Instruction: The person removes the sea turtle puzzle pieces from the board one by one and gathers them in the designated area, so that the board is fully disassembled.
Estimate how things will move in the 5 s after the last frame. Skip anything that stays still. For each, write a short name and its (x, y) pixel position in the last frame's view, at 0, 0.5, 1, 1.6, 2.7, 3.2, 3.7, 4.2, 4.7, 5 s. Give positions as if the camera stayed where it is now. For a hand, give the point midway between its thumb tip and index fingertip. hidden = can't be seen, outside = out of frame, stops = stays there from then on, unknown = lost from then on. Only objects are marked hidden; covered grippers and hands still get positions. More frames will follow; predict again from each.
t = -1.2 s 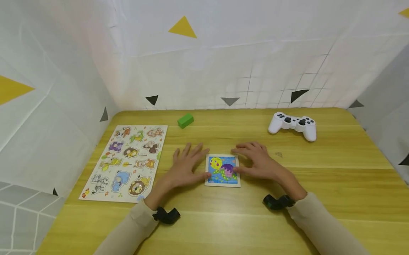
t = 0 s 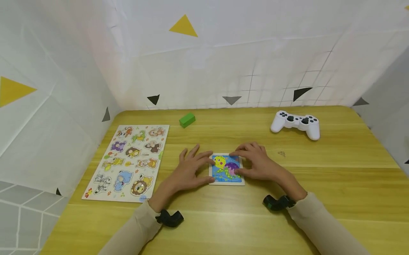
right hand: (236, 164) (237, 165) (234, 162) (224, 160) (223, 160) stops

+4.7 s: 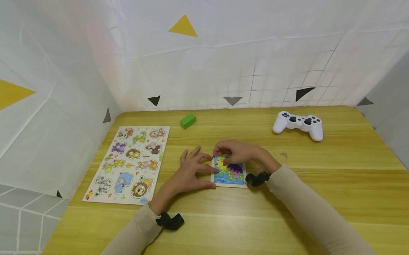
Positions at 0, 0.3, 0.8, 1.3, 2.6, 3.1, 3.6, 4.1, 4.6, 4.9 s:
blue and yellow corner puzzle piece: (219, 161) (219, 160) (219, 154) (228, 143) (224, 135) (220, 132) (217, 130) stops
right hand: (223, 160) (222, 159) (223, 151) (231, 140) (228, 136) (224, 132) (221, 130) (220, 129) stops

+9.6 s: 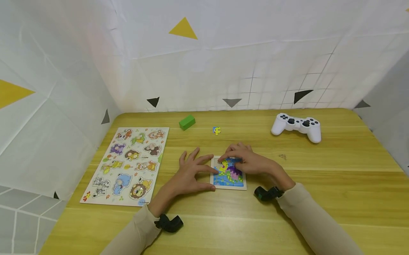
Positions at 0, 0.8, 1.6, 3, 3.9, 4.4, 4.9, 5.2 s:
right hand: (232, 163) (230, 160) (229, 162) (230, 160) (231, 160) (231, 159) (231, 157) (233, 154)

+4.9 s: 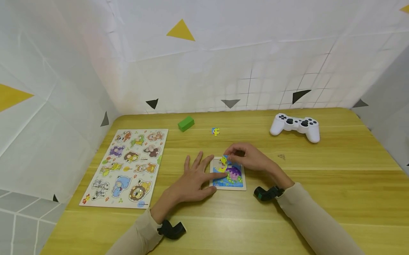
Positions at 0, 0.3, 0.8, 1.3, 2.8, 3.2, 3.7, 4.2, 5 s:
yellow and blue edge puzzle piece: (225, 159) (225, 156) (231, 145) (232, 141) (230, 132) stops
right hand: (230, 158) (232, 155) (237, 143) (237, 137) (235, 130) (234, 129) (234, 131) (234, 131) (240, 135)

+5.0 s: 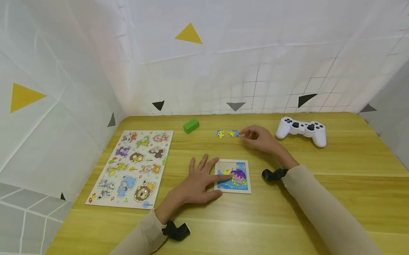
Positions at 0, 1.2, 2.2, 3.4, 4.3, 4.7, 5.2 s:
right hand: (245, 137) (244, 171) (244, 172) (243, 170) (244, 167) (244, 167) (246, 161)

